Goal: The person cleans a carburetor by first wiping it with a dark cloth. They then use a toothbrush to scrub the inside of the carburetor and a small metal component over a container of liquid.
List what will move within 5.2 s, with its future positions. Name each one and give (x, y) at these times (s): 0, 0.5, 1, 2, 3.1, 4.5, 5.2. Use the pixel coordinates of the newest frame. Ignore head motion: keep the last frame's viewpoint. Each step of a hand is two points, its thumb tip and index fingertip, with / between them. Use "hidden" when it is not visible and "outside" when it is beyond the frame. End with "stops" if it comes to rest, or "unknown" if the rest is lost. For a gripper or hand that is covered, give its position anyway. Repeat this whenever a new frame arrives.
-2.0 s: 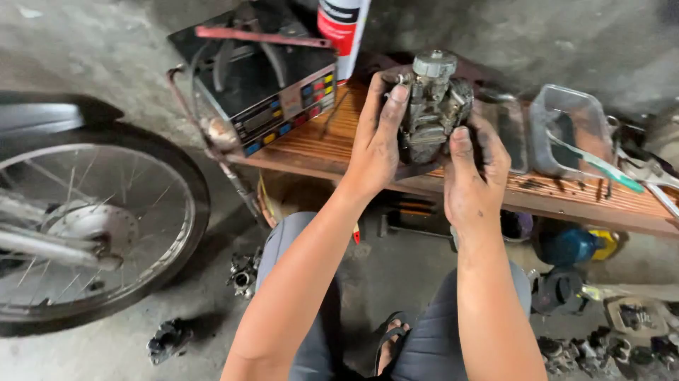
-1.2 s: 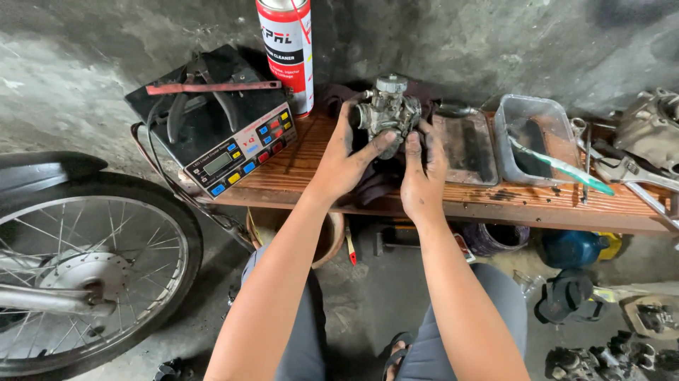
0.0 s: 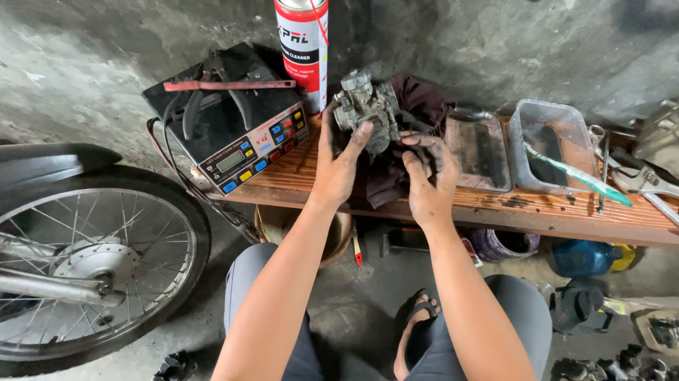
metal carburetor body: (367, 114) (356, 100) (353, 109) (351, 129) (367, 122) (399, 136) (398, 127)
dark maroon cloth: (403, 143) (405, 130) (412, 123) (408, 119) (419, 112) (400, 145) (400, 145)
round metal carburetor cap: (356, 79) (343, 66) (342, 75) (348, 92) (365, 87) (416, 114) (426, 121)
left hand: (376, 110)/(327, 92) (367, 100)/(327, 79) (354, 113)/(318, 89) (337, 128)/(318, 89) (374, 129)/(349, 90) (406, 159)/(383, 115) (387, 137)/(404, 116)
right hand: (404, 152)/(418, 118) (406, 152)/(415, 125) (394, 153)/(401, 148) (386, 168)/(381, 159) (384, 168)/(406, 126) (446, 134)/(450, 103) (423, 116)/(432, 107)

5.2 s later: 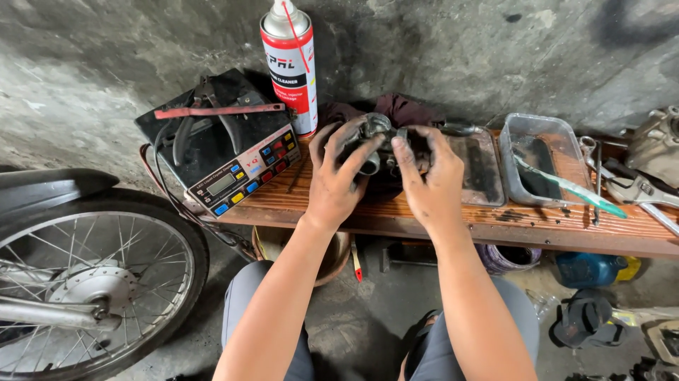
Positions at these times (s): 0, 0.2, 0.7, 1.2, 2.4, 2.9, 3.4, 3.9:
round metal carburetor cap: (402, 141) (408, 144) (398, 148) (391, 136) (385, 136) stops
left hand: (368, 158)/(381, 138) (369, 153)/(379, 141) (376, 161)/(382, 129) (372, 166)/(371, 114) (373, 161)/(370, 123) (376, 160)/(374, 122) (385, 155)/(378, 128) (385, 153)/(379, 124)
right hand: (398, 137)/(407, 127) (403, 130)/(406, 136) (390, 146)/(405, 135) (387, 150)/(398, 123) (383, 144)/(385, 123) (387, 143)/(394, 124) (390, 143)/(390, 122) (384, 136)/(387, 115)

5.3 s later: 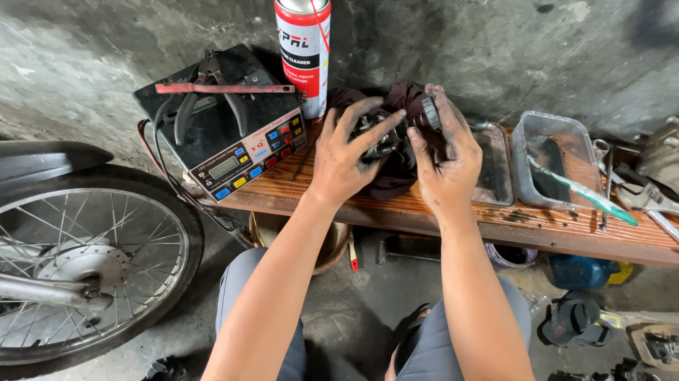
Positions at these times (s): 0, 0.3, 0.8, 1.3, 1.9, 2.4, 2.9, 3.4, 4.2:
metal carburetor body: (379, 138) (374, 137) (369, 140) (360, 137) (367, 138) (371, 143) (444, 146) (435, 162) (435, 156)
round metal carburetor cap: (430, 112) (419, 113) (416, 115) (459, 112) (558, 138) (539, 154) hidden hidden hidden
metal coil spring: (410, 123) (402, 122) (397, 124) (394, 115) (402, 113) (405, 123) (489, 131) (512, 151) (571, 144)
left hand: (389, 142)/(406, 115) (386, 141)/(385, 115) (381, 141)/(382, 116) (383, 136)/(379, 111) (387, 131)/(380, 111) (389, 134)/(387, 118) (453, 149)/(467, 127) (440, 171)/(456, 140) (445, 164)/(445, 136)
right hand: (415, 125)/(436, 92) (419, 130)/(426, 97) (411, 130)/(431, 96) (444, 124)/(469, 99) (537, 143)/(563, 133) (533, 163)/(540, 147) (545, 141)/(552, 128) (486, 155)/(505, 136) (566, 156)/(587, 152)

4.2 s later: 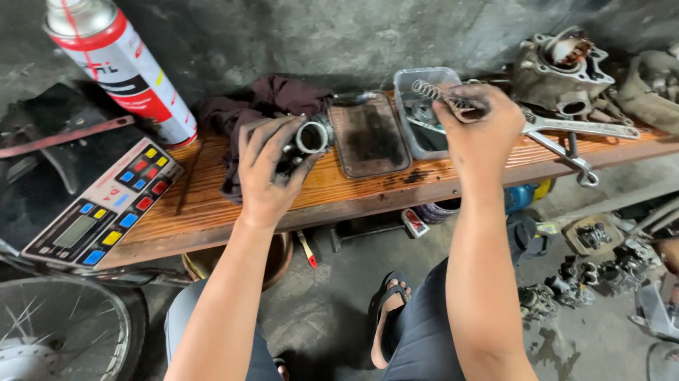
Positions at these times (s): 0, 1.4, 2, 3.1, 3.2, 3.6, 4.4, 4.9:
metal carburetor body: (303, 144) (319, 148) (320, 146) (306, 133) stops
metal coil spring: (435, 92) (407, 137) (407, 137) hidden hidden hidden hidden hidden
cylindrical throttle slide with needle: hidden hidden (332, 149) (385, 112) (387, 110) (442, 85) (435, 86) (414, 96)
left hand: (319, 148)/(302, 123) (326, 157)/(322, 128) (328, 155)/(322, 128) (313, 143)/(299, 116) (314, 142)/(300, 116) (319, 141)/(302, 119) stops
right hand: (435, 105)/(449, 96) (332, 165)/(325, 157) (329, 158)/(332, 152) (399, 116)/(395, 121) (400, 114)/(398, 117) (453, 73)/(453, 85) (446, 77)/(455, 92) (353, 128)/(363, 83)

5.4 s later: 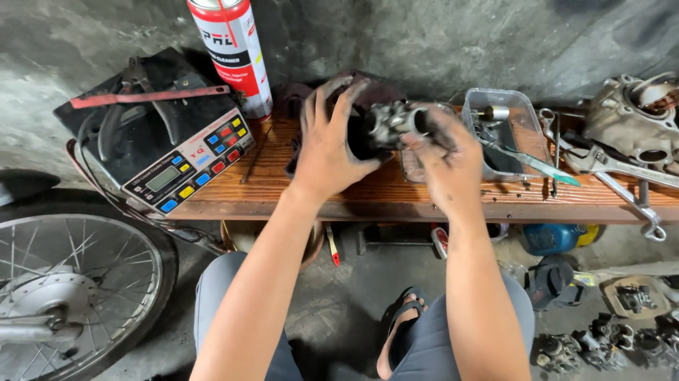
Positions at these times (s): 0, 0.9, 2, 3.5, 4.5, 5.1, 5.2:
metal carburetor body: (397, 124) (397, 127) (408, 128) (408, 128) (409, 128) (386, 115) (385, 113)
dark maroon cloth: (339, 106) (329, 110) (323, 117) (291, 102) (290, 116) stops
left hand: (381, 154)/(361, 79) (326, 130)/(324, 94) (320, 126)/(300, 91) (323, 135)/(332, 105) (390, 154)/(388, 114) (381, 144)/(370, 82) (379, 140)/(368, 80)
right hand: (408, 133)/(414, 111) (418, 103)/(422, 97) (319, 174)/(321, 70) (313, 157)/(321, 110) (426, 147)/(452, 110) (409, 137)/(418, 97) (405, 135)/(413, 94)

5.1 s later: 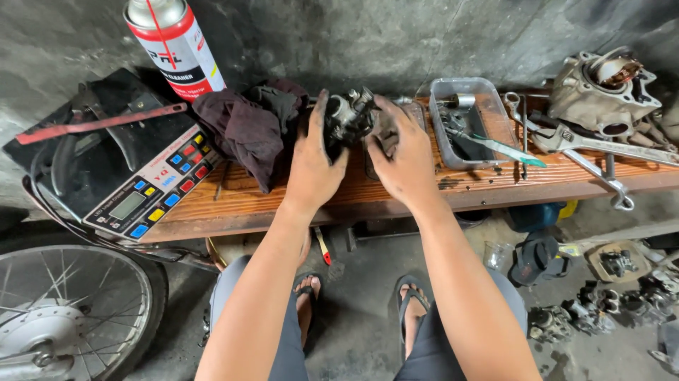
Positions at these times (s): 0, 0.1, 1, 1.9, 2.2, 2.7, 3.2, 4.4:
round metal carburetor cap: hidden hidden (459, 119) (480, 90) (467, 85) (464, 85) (460, 90) (468, 95)
green and white toothbrush: (495, 146) (495, 146) (489, 146) (496, 136) (491, 138) (503, 97) (507, 97) (515, 108)
left hand: (347, 146)/(327, 86) (345, 142)/(325, 84) (462, 128)/(465, 107) (483, 107)/(479, 77) (474, 101)/(466, 67) (464, 96)/(459, 61) (460, 98)/(441, 49) (464, 108)/(462, 75)
right hand: (373, 136)/(377, 96) (368, 135)/(371, 94) (484, 152)/(484, 143) (503, 148)/(501, 143) (498, 151)/(492, 147) (522, 122)/(515, 118) (526, 119)/(518, 111) (539, 127)/(531, 122)

